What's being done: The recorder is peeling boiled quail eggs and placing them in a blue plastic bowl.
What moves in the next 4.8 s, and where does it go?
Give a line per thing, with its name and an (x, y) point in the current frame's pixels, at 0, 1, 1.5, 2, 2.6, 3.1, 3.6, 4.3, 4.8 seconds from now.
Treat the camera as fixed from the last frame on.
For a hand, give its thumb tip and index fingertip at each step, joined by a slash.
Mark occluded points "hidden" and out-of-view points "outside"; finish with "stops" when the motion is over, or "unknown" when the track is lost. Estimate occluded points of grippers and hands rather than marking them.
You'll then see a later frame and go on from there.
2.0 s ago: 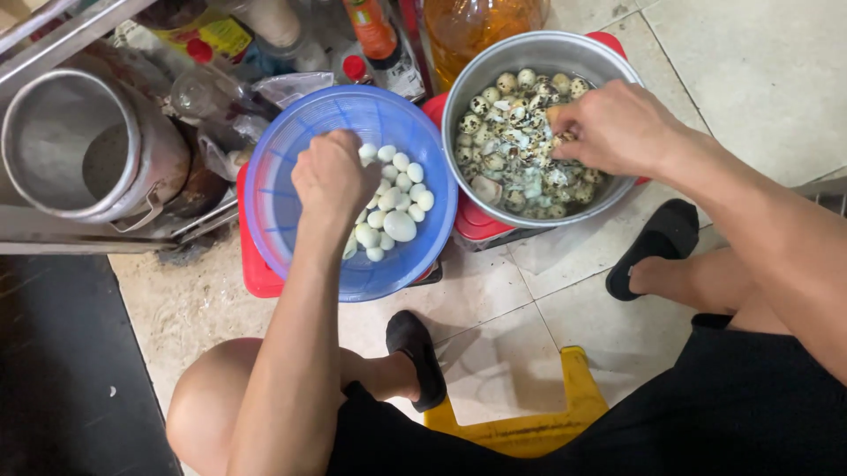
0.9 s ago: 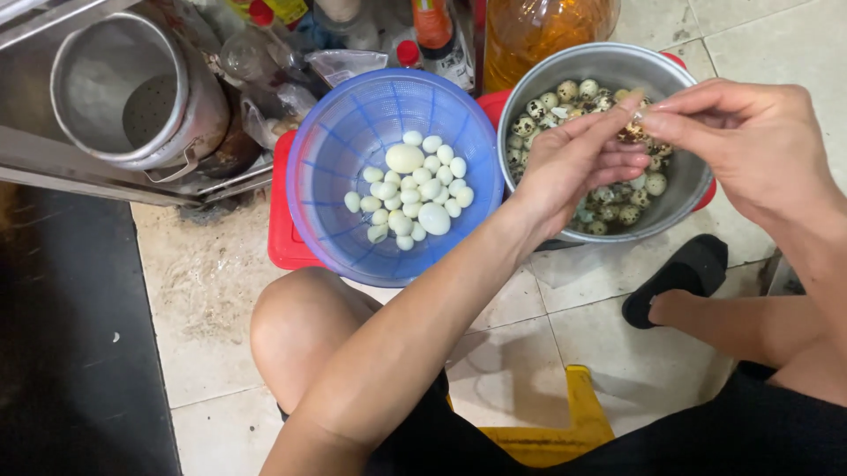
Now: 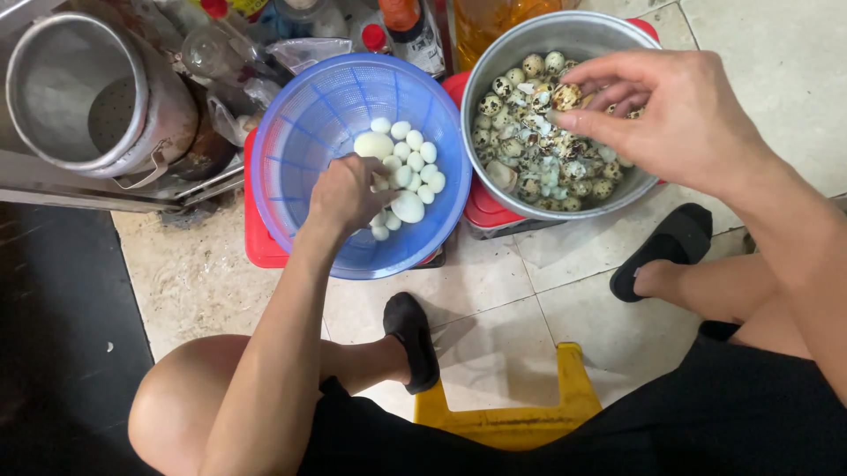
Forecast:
quail egg: (566, 97) (585, 92) (615, 99) (631, 96) hidden hidden hidden (527, 82) (522, 82)
peeled white quail egg: hidden (460, 119) (509, 131) (558, 143) hidden hidden hidden hidden hidden
left hand: (391, 194)/(383, 175) (455, 140)/(461, 108) (524, 150)/(528, 150) (554, 159)/(564, 127) (666, 122)/(672, 80) unknown
right hand: (566, 121)/(570, 78) (584, 118)/(590, 75) (611, 124)/(619, 80) (626, 120)/(638, 76) unknown

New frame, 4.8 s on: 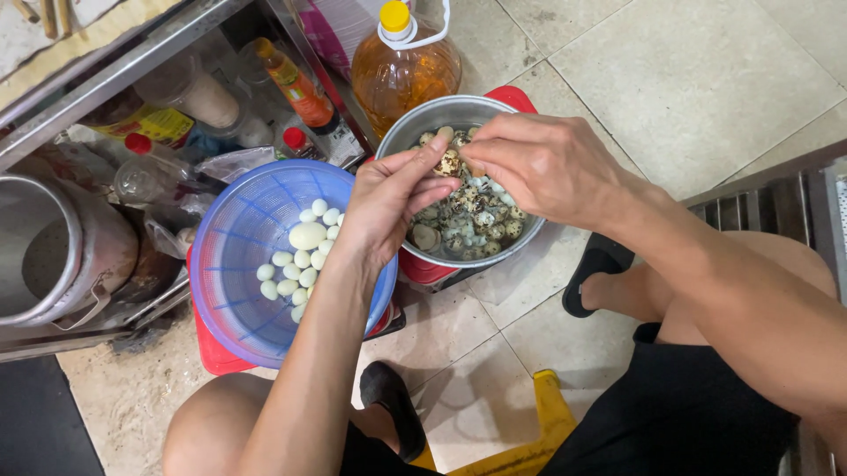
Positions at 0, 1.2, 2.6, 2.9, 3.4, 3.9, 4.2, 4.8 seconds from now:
left hand: (433, 143)/(451, 150) (444, 158)/(453, 142) (441, 157)/(444, 138) (440, 169)/(448, 142) (448, 176)/(458, 143) (463, 169)/(455, 139) stops
right hand: (481, 164)/(467, 150) (486, 162)/(480, 152) (485, 160)/(479, 146) (492, 152)/(487, 142) (491, 158)/(489, 149) (479, 164)/(472, 147) (481, 167)/(471, 152) (484, 154)/(480, 146)

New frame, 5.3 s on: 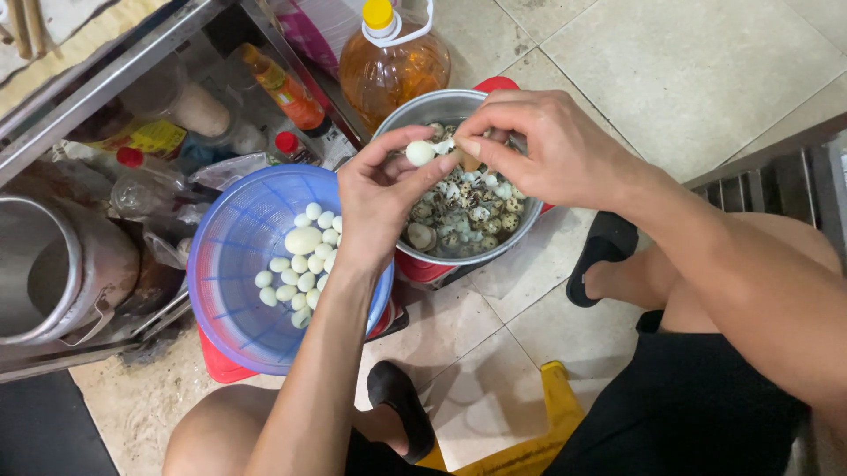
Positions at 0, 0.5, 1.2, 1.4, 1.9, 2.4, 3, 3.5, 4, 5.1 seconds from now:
quail egg: (421, 152) (429, 155) (394, 140) (405, 145) (426, 161) (367, 193) hidden hidden hidden hidden
left hand: (440, 167)/(430, 129) (451, 163)/(438, 132) (413, 150)/(403, 120) (420, 156)/(407, 119) (449, 167)/(440, 144) (390, 194)/(382, 188) (360, 220)/(340, 207) (386, 180)/(376, 170) (390, 176)/(385, 168) (448, 178)/(446, 176)
right hand: (478, 144)/(470, 137) (463, 144)/(458, 127) (475, 132)/(476, 127) (473, 147)/(467, 131) (462, 166)/(458, 154) (495, 188)/(486, 180) (463, 237)/(461, 227) (431, 208)/(420, 203) (429, 222)/(416, 196) (500, 196)/(491, 173)

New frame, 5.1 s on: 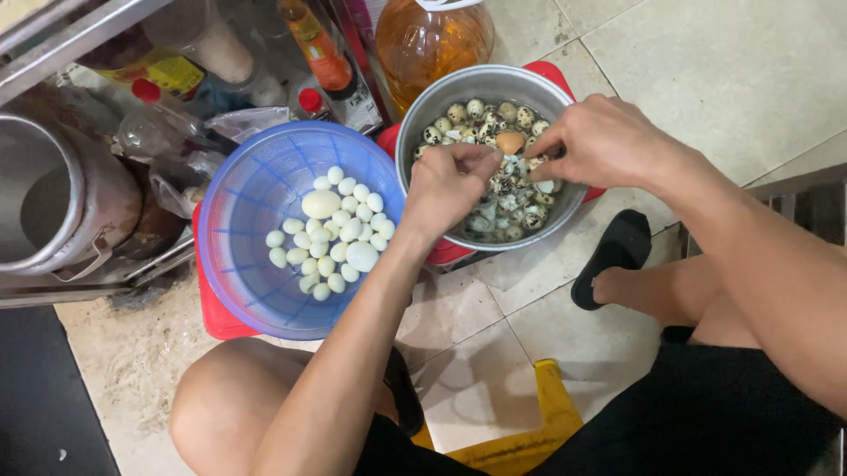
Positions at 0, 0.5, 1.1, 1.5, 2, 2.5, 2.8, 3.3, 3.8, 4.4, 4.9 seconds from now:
quail egg: (537, 164) (553, 166) (514, 133) (500, 118) (495, 119) (494, 124) (497, 126) stops
left hand: (498, 155)/(493, 154) (493, 144)/(493, 145) (489, 132)/(501, 125) (475, 113)/(493, 103) (469, 110)/(487, 100) (472, 113)/(485, 112) (474, 116)/(489, 107) (476, 119)/(489, 106) (479, 122)/(492, 111) (483, 125)/(493, 105) (486, 131)/(496, 105)
right hand: (545, 181)/(538, 157) (549, 175)/(539, 154) (515, 143)/(509, 114) (517, 125)/(511, 103) (528, 116)/(516, 99) (528, 121)/(521, 108) (536, 114)/(530, 103) (535, 127)/(524, 111) (542, 125)/(534, 113) (540, 130)/(534, 119) (550, 120)/(542, 110)

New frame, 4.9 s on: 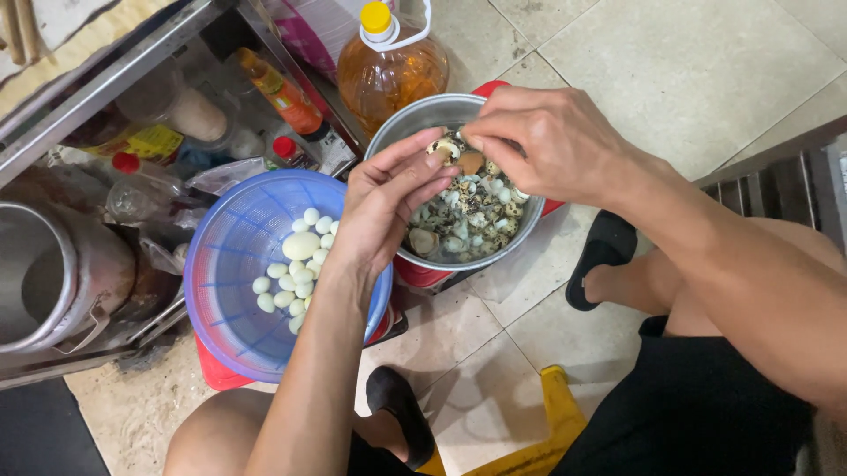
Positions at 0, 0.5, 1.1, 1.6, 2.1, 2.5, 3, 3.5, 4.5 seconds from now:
left hand: (428, 159)/(436, 132) (427, 154)/(435, 139) (427, 163)/(435, 139) (426, 159)/(439, 143) (432, 166)/(444, 149) (427, 174)/(434, 146) (428, 159)/(433, 143) (433, 165)/(441, 151) (428, 162)/(429, 145)
right hand: (481, 142)/(473, 134) (471, 159)/(463, 145) (485, 145)/(475, 136) (475, 159)/(463, 145) (476, 152)/(468, 143) (485, 142)/(479, 136) (470, 166)/(464, 152) (481, 154)/(475, 146) (472, 167)/(464, 155)

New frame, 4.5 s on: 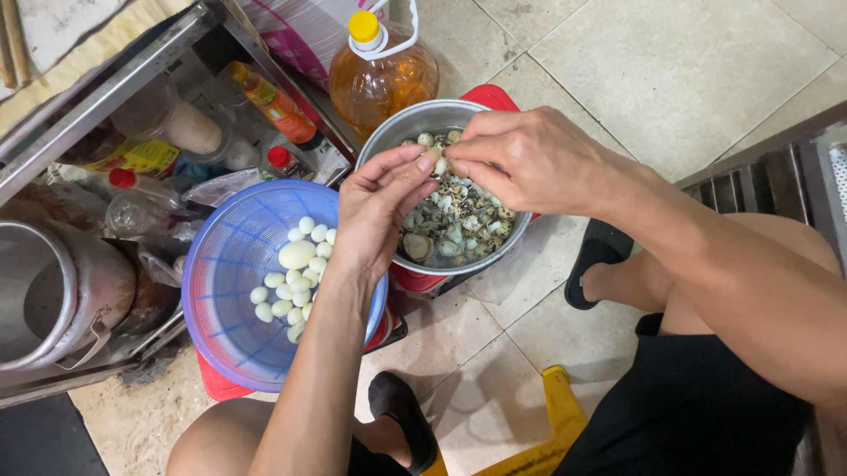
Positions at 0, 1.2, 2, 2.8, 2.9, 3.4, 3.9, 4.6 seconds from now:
quail egg: (437, 163) (420, 164) (425, 170) (414, 163) (411, 158) (404, 154) (408, 150) (417, 157)
left hand: (420, 166)/(421, 149) (430, 173)/(427, 140) (443, 174)/(433, 155) (436, 172)/(419, 145) (433, 171)/(416, 136) (421, 167)/(409, 130) (426, 165)/(410, 126) (434, 172)/(426, 138)
right hand: (463, 170)/(455, 158) (471, 162)/(476, 154) (454, 174)/(446, 162) (465, 157)/(460, 150) (470, 151)/(467, 145) (481, 147)/(484, 144) (482, 144)/(479, 127) (465, 145)/(463, 136)

